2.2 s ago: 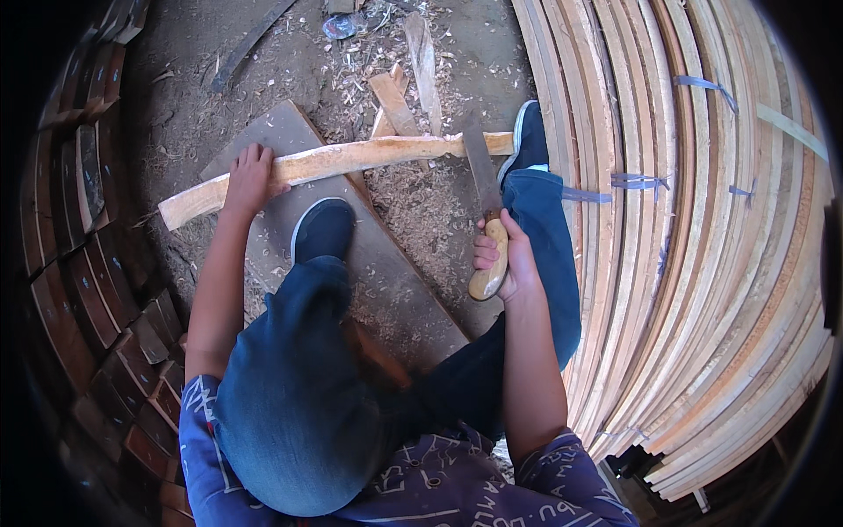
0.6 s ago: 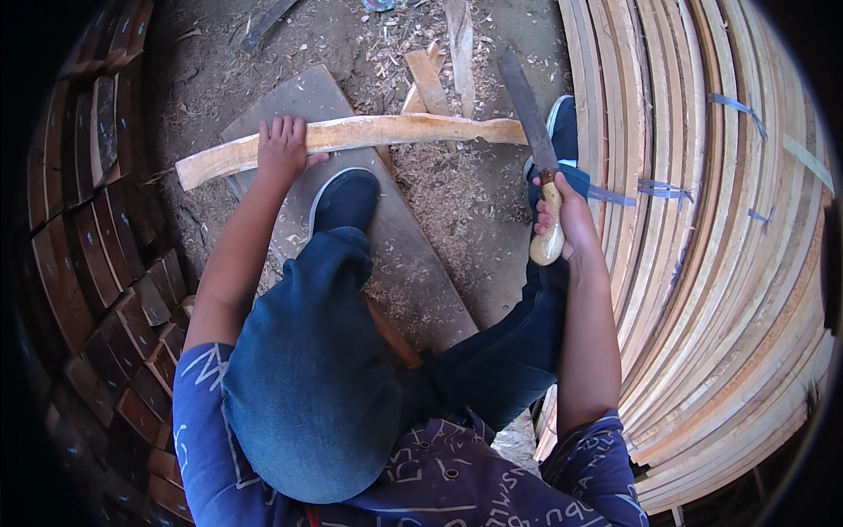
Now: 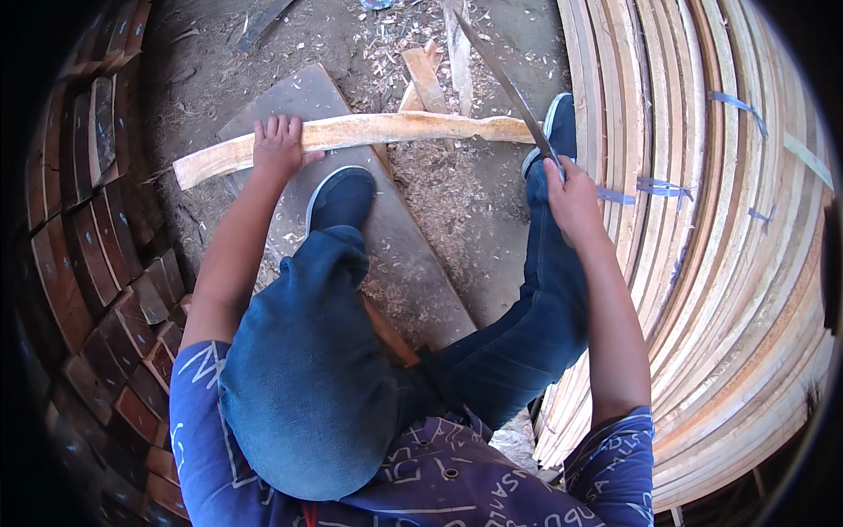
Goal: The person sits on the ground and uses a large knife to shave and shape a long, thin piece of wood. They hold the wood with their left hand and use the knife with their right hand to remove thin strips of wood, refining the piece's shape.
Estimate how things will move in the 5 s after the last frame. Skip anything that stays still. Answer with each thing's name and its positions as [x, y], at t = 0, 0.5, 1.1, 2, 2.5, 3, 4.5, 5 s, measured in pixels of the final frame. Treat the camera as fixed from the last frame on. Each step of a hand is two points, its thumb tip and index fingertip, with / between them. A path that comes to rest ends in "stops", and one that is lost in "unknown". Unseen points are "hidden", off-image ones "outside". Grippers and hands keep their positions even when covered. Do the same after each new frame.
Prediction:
large knife with wooden handle: [533, 128] [534, 150] [521, 125] [504, 144] [525, 153] [515, 166] [567, 142] [527, 163]
right hand: [548, 162]/[552, 170] [555, 163]/[564, 169] [548, 144]/[560, 154] [535, 186]/[547, 189] [542, 180]/[554, 183] [537, 163]/[526, 180] [574, 159]/[560, 176] [542, 167]/[530, 185]

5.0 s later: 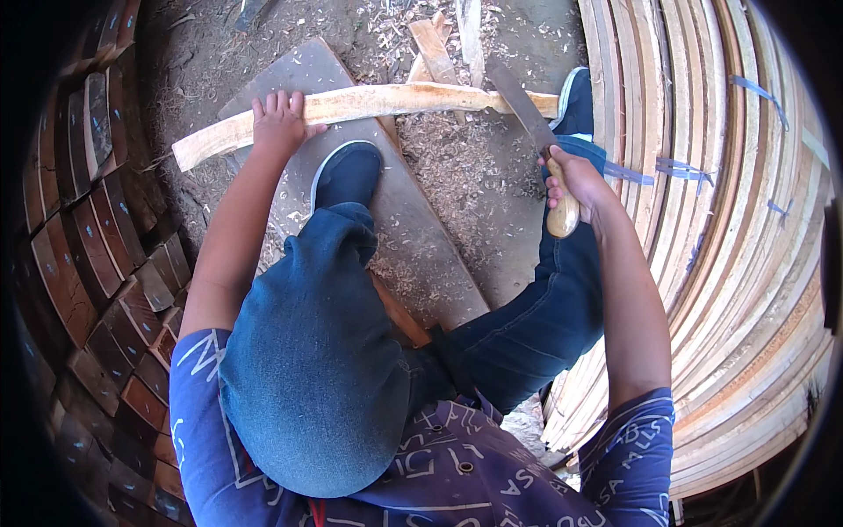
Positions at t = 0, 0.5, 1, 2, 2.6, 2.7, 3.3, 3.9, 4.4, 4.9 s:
long pale wooden slat: [366, 101] [364, 101] [366, 97] [365, 98] [365, 100] [368, 102] [344, 134] [369, 118] [353, 113] [350, 107]
large knife with wooden handle: [543, 137] [539, 142] [573, 125] [564, 118] [583, 110] [549, 131] [596, 253] [541, 246] [592, 301] [556, 247]
left hand: [321, 124]/[294, 95] [321, 123]/[295, 94] [322, 121]/[295, 92] [322, 125]/[293, 94] [314, 131]/[294, 94] [317, 136]/[299, 98] [306, 157]/[292, 133] [290, 134]/[293, 135] [303, 125]/[305, 125] [283, 120]/[287, 118]
right hand: [560, 141]/[547, 160] [558, 155]/[542, 169] [579, 148]/[561, 159] [558, 148]/[546, 161] [578, 142]/[582, 145] [560, 167]/[571, 169] [587, 307]/[580, 306] [535, 294]/[532, 299] [571, 352]/[567, 355] [543, 295]/[546, 291]

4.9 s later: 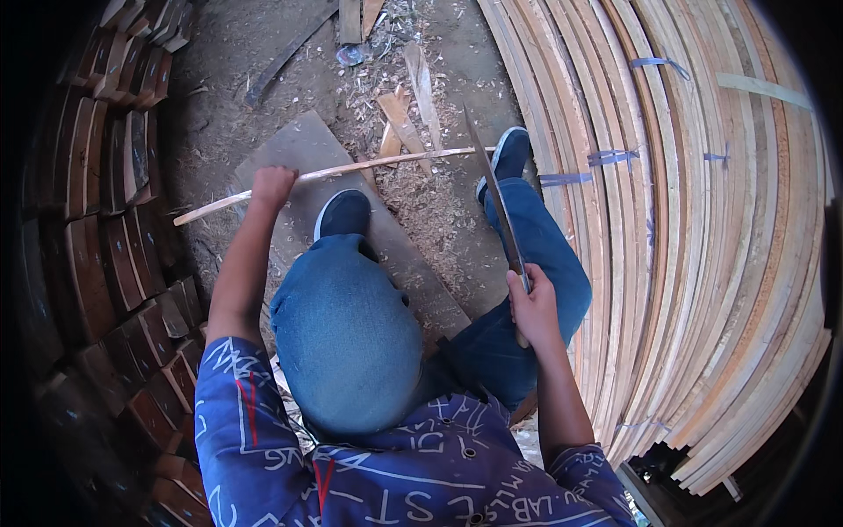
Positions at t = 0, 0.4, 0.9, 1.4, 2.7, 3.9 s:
large knife with wooden handle: [507, 235] [433, 174] [421, 172] [430, 174] [414, 152] [429, 177]
left hand: [284, 181]/[286, 181] [287, 190]/[278, 180] [299, 189]/[282, 179] stops
right hand: [506, 274]/[510, 274] [445, 223]/[458, 214] [433, 213]/[441, 218] [440, 214]/[449, 220] [430, 206]/[436, 207] [438, 215]/[445, 220]

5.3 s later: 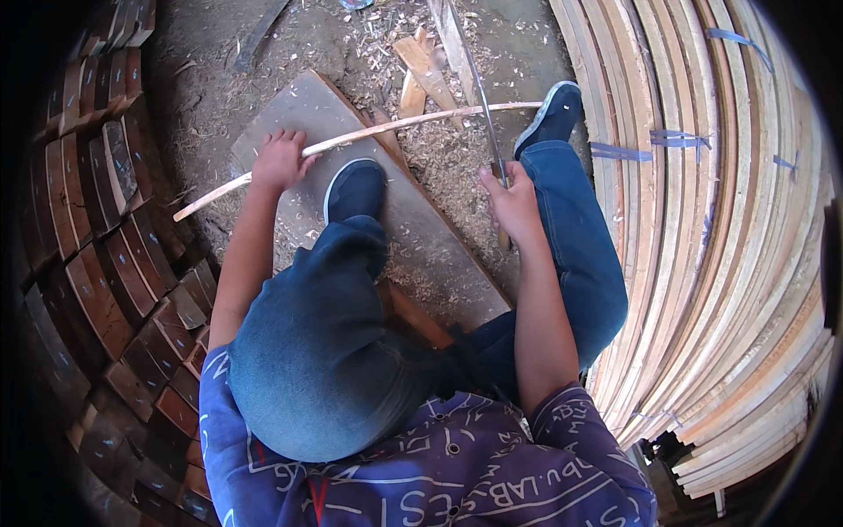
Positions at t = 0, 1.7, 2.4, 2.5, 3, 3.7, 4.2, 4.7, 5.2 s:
large knife with wooden handle: [491, 129] [491, 161] [533, 114] [499, 153] [493, 158] [543, 122] [533, 119] [512, 141] [482, 167]
right hand: [483, 173]/[490, 179] [497, 180]/[489, 199] [518, 155]/[504, 170] [500, 171]/[495, 187] [491, 178]/[480, 197] [532, 147]/[513, 163] [523, 145]/[507, 161] [497, 173]/[490, 194] [479, 192]/[473, 210]

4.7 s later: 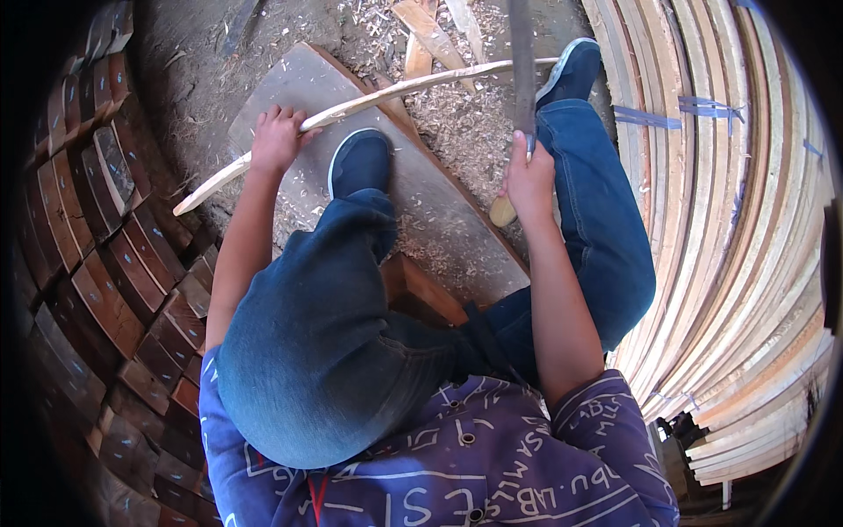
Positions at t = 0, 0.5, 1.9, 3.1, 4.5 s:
large knife with wooden handle: [524, 103] [492, 132] [477, 100] [429, 87] [454, 90]
left hand: [315, 130]/[300, 122] [316, 132]/[300, 126] [318, 138]/[302, 130] [326, 144]/[313, 132] [308, 127]/[302, 117]
right hand: [509, 138]/[502, 161] [491, 160]/[486, 179] [496, 151]/[510, 149] [466, 145]/[485, 142] [461, 143]/[479, 149]

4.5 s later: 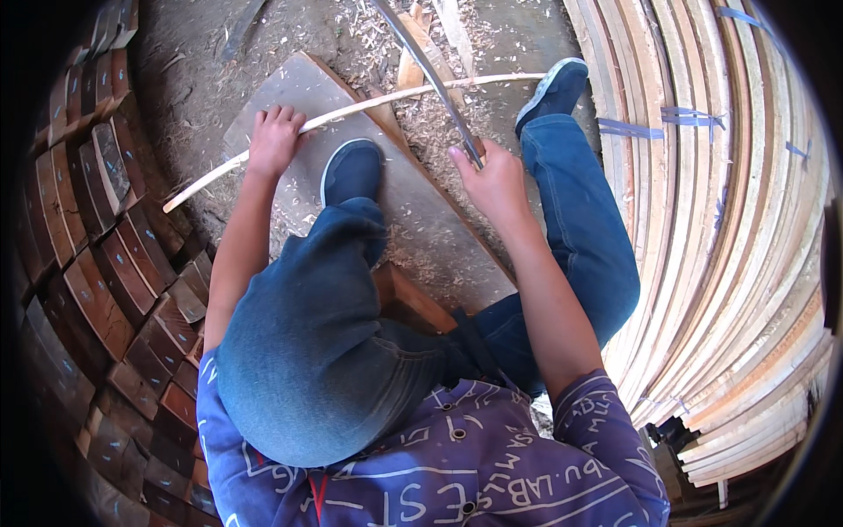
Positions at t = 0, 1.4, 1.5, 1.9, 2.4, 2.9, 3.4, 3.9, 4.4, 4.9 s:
large knife with wooden handle: [448, 103] [464, 99] [452, 99] [429, 112] [438, 105] [449, 102] [492, 125] [494, 119] [513, 113] [500, 132]
right hand: [454, 153]/[470, 160] [462, 138]/[474, 146] [463, 141]/[476, 149] [455, 149]/[475, 161] [462, 146]/[482, 162] [469, 140]/[488, 153] [496, 144]/[511, 162] [506, 142]/[518, 159] [520, 136]/[503, 157] [509, 153]/[507, 166]

